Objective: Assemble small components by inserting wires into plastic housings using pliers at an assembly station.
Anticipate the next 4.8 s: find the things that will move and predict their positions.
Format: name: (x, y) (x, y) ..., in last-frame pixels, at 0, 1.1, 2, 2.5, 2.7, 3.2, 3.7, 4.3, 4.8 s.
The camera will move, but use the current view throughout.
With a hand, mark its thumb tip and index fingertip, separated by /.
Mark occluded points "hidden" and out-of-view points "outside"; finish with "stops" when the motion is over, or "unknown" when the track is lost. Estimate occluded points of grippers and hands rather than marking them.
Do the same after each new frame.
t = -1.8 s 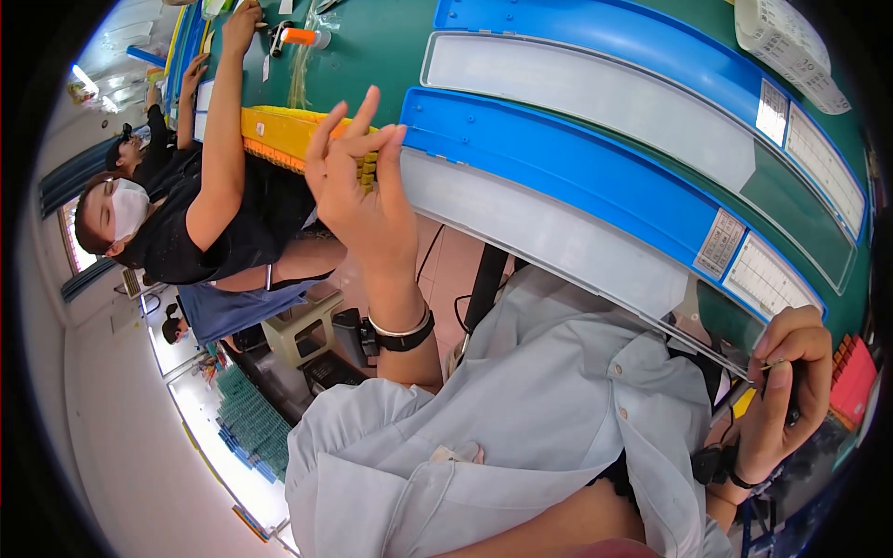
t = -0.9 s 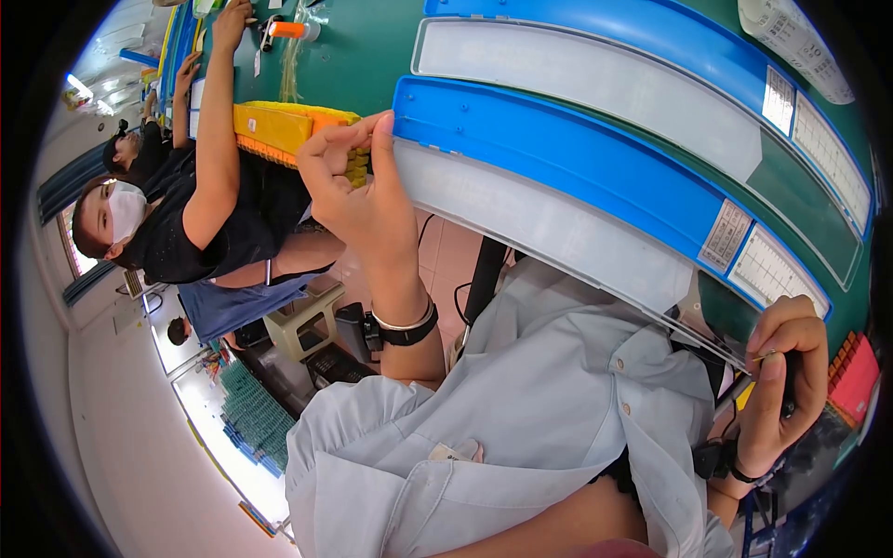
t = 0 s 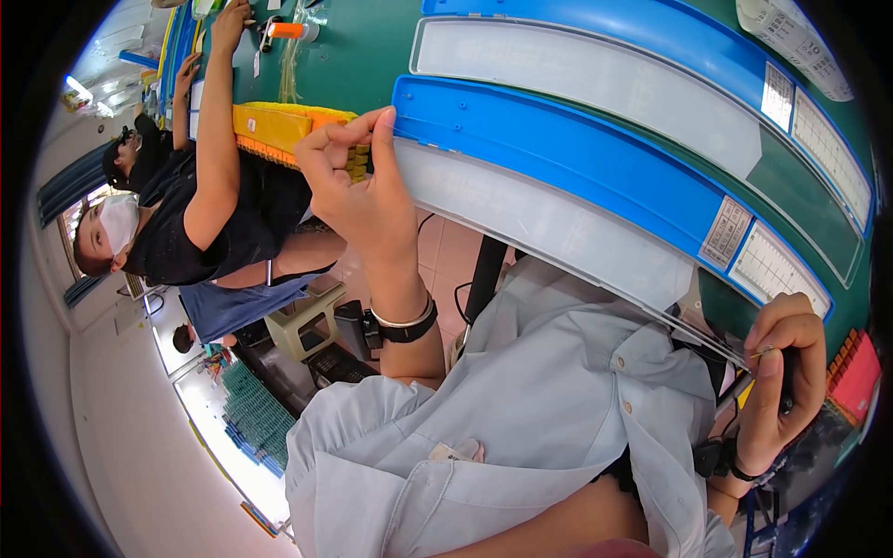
black-handled pliers: (787, 384) (808, 348) (824, 341) (822, 340) (815, 341) (812, 342) (820, 344) (830, 359) (815, 358)
thin fishing line with hooks: (600, 251) hidden (794, 291) (783, 293) (782, 302) (776, 302) (780, 302) (809, 326) hidden
left hand: (388, 116)/(351, 135) (749, 281)/(756, 262) (770, 275)/(777, 242) (763, 284)/(777, 249) (715, 347)/(763, 294) (712, 357)/(750, 295) (733, 279)/(777, 265) (785, 309)/(830, 290) (791, 338)/(821, 320)
right hand: (768, 349)/(765, 342) (803, 312)/(804, 312) (816, 348)/(846, 341) (824, 345)/(836, 347) (824, 332)/(831, 351) (824, 334)/(833, 351) (831, 343)/(841, 353) (847, 361)/(851, 364) (836, 362)/(834, 368)

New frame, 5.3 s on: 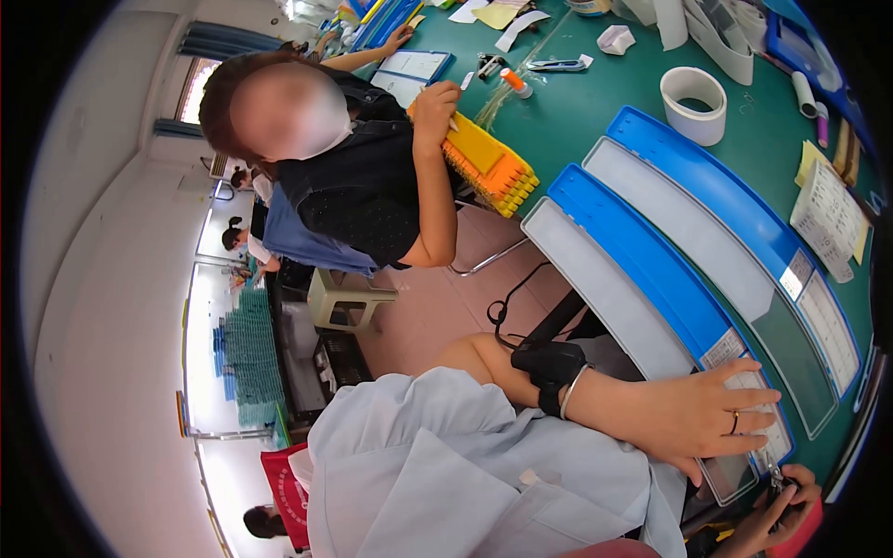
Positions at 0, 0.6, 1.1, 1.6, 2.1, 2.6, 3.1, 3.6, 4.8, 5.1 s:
left hand: (691, 484)/(755, 441) (730, 445)/(758, 435) (732, 442)/(760, 433) (734, 438)/(760, 428) (733, 445)/(758, 431) (735, 439)/(760, 426) (719, 438)/(757, 426) (703, 427)/(756, 438) stops
right hand: (799, 478)/(794, 491) (799, 472)/(796, 485) (806, 484)/(801, 493) (806, 477)/(803, 486) (803, 485)/(800, 496) (808, 481)/(806, 489) (798, 480)/(809, 474) (792, 481)/(793, 496) stops

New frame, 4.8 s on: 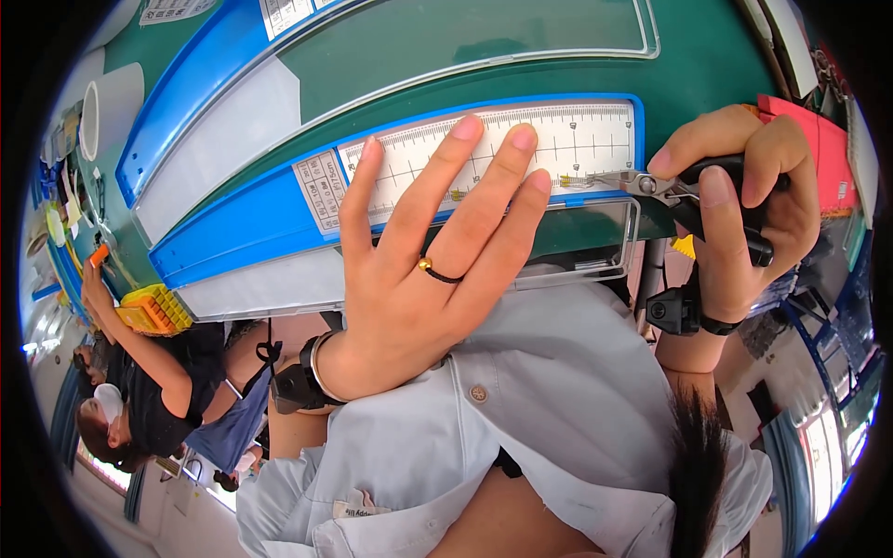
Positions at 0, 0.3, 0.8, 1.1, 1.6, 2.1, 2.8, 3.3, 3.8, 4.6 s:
black-handled pliers: (687, 193) (683, 187) (755, 253) (817, 315) hidden hidden outside outside (508, 381) (391, 338)
thin fishing line with hooks: (575, 180) (568, 176) (554, 165) (545, 158) hidden hidden hidden hidden hidden hidden
thin fishing line with hooks: hidden hidden hidden hidden hidden hidden hidden (449, 524) (242, 326) (240, 301)
left hand: (480, 228)/(539, 181) (473, 226)/(530, 177) (522, 229)/(555, 182) (493, 241)/(516, 165) (287, 297)/(225, 253) (228, 270)/(170, 255) (631, 488)/(761, 508) (286, 442)/(317, 418) (178, 282)/(165, 283) (179, 276)/(167, 278)
right hand: (706, 168)/(746, 186) (701, 156)/(744, 176) (774, 237)/(786, 208) (835, 272)/(840, 266) (796, 204)/(811, 199) (805, 211)/(825, 197) outside unknown

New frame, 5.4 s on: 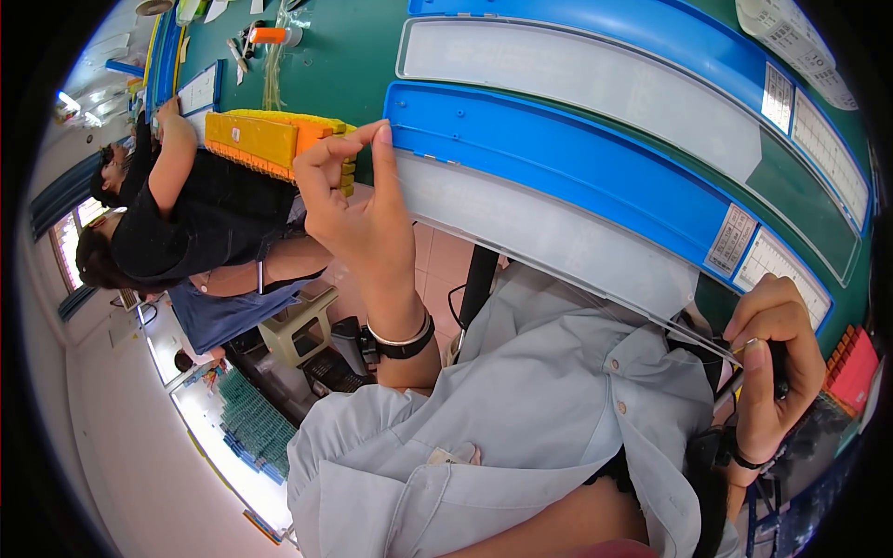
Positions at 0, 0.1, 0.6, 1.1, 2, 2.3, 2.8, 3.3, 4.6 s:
black-handled pliers: (779, 370) (777, 366) (783, 348) hidden hidden hidden hidden (830, 289) (818, 318)
thin fishing line with hooks: (586, 251) (586, 250) hidden hidden hidden hidden hidden hidden (791, 278)
left hand: (385, 134)/(355, 143) (389, 132)/(357, 145) (433, 133)/(428, 109) (769, 265)/(784, 247) (806, 262)/(808, 247) (785, 262)/(799, 249) (778, 264)/(798, 261) (789, 261)/(785, 256) (766, 263)/(772, 275)
right hand: (743, 347)/(743, 343) (743, 347)/(744, 343) (760, 319)/(757, 328) (805, 281)/(809, 262) (828, 271)/(837, 259) (839, 266)/(849, 264) (855, 273)/(856, 272) (841, 292)/(848, 299) (797, 351)/(835, 325)

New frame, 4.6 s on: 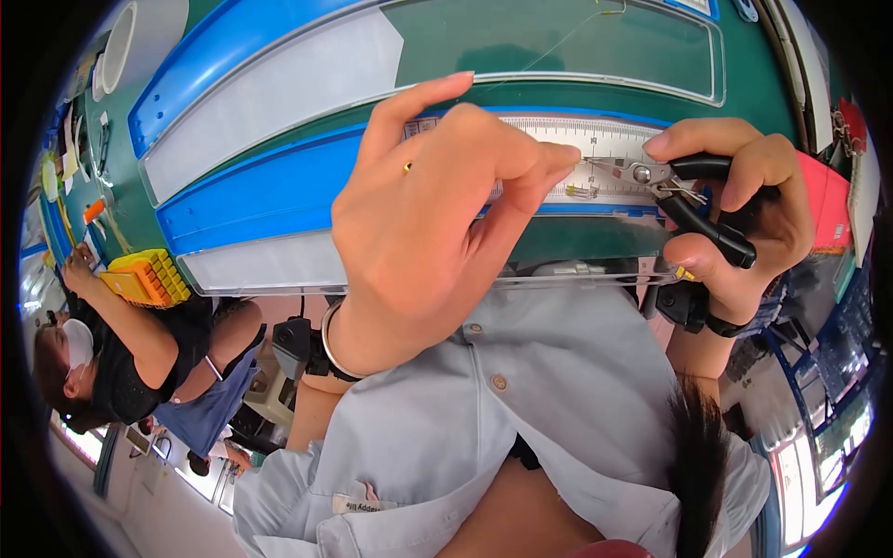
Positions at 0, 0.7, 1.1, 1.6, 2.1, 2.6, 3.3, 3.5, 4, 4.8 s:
black-handled pliers: (681, 190) (694, 210) (691, 212) (690, 215) (733, 207) (745, 215) (765, 209) (762, 208) (760, 216) (744, 219)
thin fishing line with hooks: (583, 159) (589, 189) (591, 191) (589, 191) (591, 188) (591, 188) (673, 179) (670, 180) hidden hidden
left hand: (539, 157)/(509, 183) (530, 299)/(552, 190) (528, 291)/(554, 192) (510, 277)/(545, 193) (511, 107)/(493, 68) (559, 71)/(538, 59) (648, 167)/(649, 162) (645, 169)/(646, 164) (593, 277)/(674, 156) (506, 285)/(512, 295)
right hand: (647, 260)/(731, 183) (703, 202)/(743, 214) (702, 205)/(739, 223) (699, 206)/(740, 223) (751, 205)/(775, 194) (765, 207)/(777, 193) (788, 209)/(795, 193) (788, 207)/(794, 195) (795, 198)/(800, 205) (762, 218)/(777, 214)

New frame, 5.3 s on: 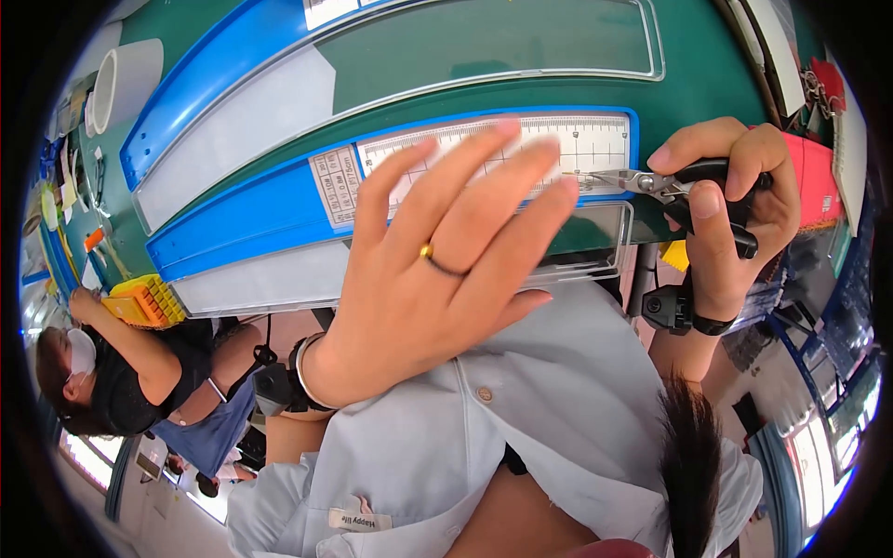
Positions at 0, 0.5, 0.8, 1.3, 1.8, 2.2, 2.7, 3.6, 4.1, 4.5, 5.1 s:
black-handled pliers: (681, 191) (682, 192) (675, 195) (679, 192) (786, 327) (798, 259) hidden hidden hidden (823, 432) (802, 520)
thin fishing line with hooks: (586, 181) (592, 185) (588, 185) (578, 181) (552, 175) (552, 175) hidden hidden hidden hidden hidden
left hand: (535, 282)/(555, 205) (519, 275)/(557, 184) (522, 270)/(554, 180) (523, 265)/(535, 178) (492, 263)/(535, 179) (427, 295)/(369, 195) (185, 280)/(170, 257) (227, 262)/(155, 231) (579, 319)/(623, 284) (637, 388)/(717, 337) (362, 496)/(372, 482)
right hand: (698, 187)/(731, 181) (702, 175)/(740, 187) (693, 179)/(732, 190) (692, 180)/(733, 191) (772, 322)/(785, 321) (795, 227)/(806, 227) (779, 225)/(798, 218) (781, 194)/(800, 203) (782, 204)/(796, 206) (838, 397)/(840, 400) unknown

